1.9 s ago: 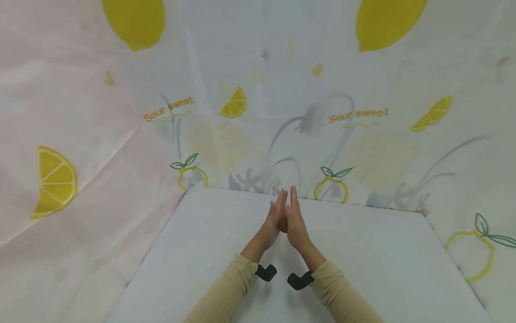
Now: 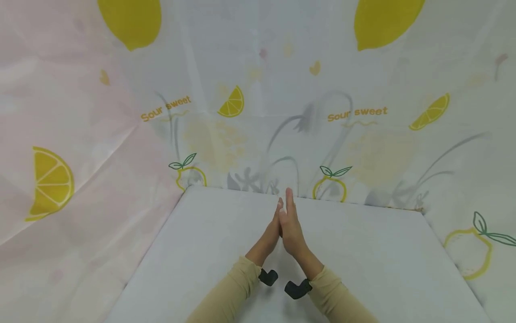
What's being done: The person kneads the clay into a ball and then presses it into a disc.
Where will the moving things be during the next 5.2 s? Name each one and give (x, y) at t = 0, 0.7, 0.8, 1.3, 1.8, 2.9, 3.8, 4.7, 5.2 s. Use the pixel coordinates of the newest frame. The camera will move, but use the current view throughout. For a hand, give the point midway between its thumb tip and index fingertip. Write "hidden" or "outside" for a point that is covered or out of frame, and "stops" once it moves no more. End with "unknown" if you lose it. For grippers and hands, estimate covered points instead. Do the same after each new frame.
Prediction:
right hand: (282, 199) (285, 201) (283, 204) (285, 196) (285, 200) (290, 198) (285, 193) (277, 204) (289, 191)

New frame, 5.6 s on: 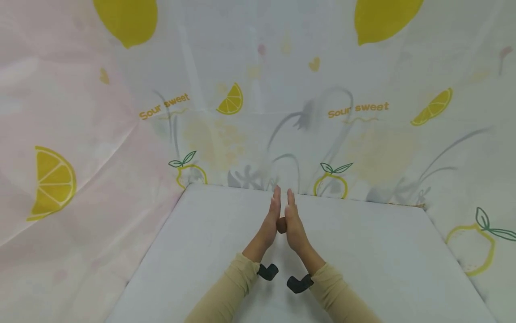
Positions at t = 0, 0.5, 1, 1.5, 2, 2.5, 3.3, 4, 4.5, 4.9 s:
right hand: (284, 198) (278, 201) (287, 188) (279, 202) (279, 198) (287, 191) (275, 202) (284, 193) (276, 205) (279, 196)

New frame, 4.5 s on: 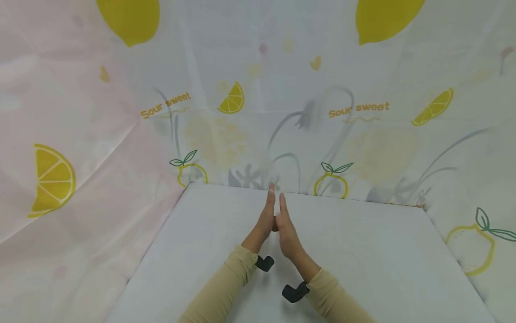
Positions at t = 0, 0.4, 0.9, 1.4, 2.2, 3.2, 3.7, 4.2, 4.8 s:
brown clay ball: (276, 224) (278, 223) (283, 220) (276, 224) (282, 221) (278, 224) (279, 225) (280, 228) (290, 229)
left hand: (267, 187) (273, 196) (274, 190) (264, 189) (271, 197) (272, 200) (269, 195) (273, 198) (281, 205)
right hand: (276, 204) (280, 195) (286, 193) (276, 204) (282, 191) (281, 194) (283, 201) (284, 205) (292, 205)

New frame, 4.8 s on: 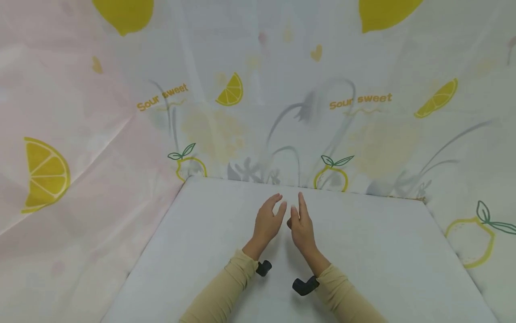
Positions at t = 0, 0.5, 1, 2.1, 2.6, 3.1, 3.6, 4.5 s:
brown clay ball: (289, 223) (302, 228) hidden hidden hidden hidden hidden hidden
left hand: (280, 199) (274, 209) (266, 209) (261, 209) stops
right hand: (292, 200) (304, 205) (317, 213) (319, 217) (314, 216) (310, 214) (309, 211) (311, 209)

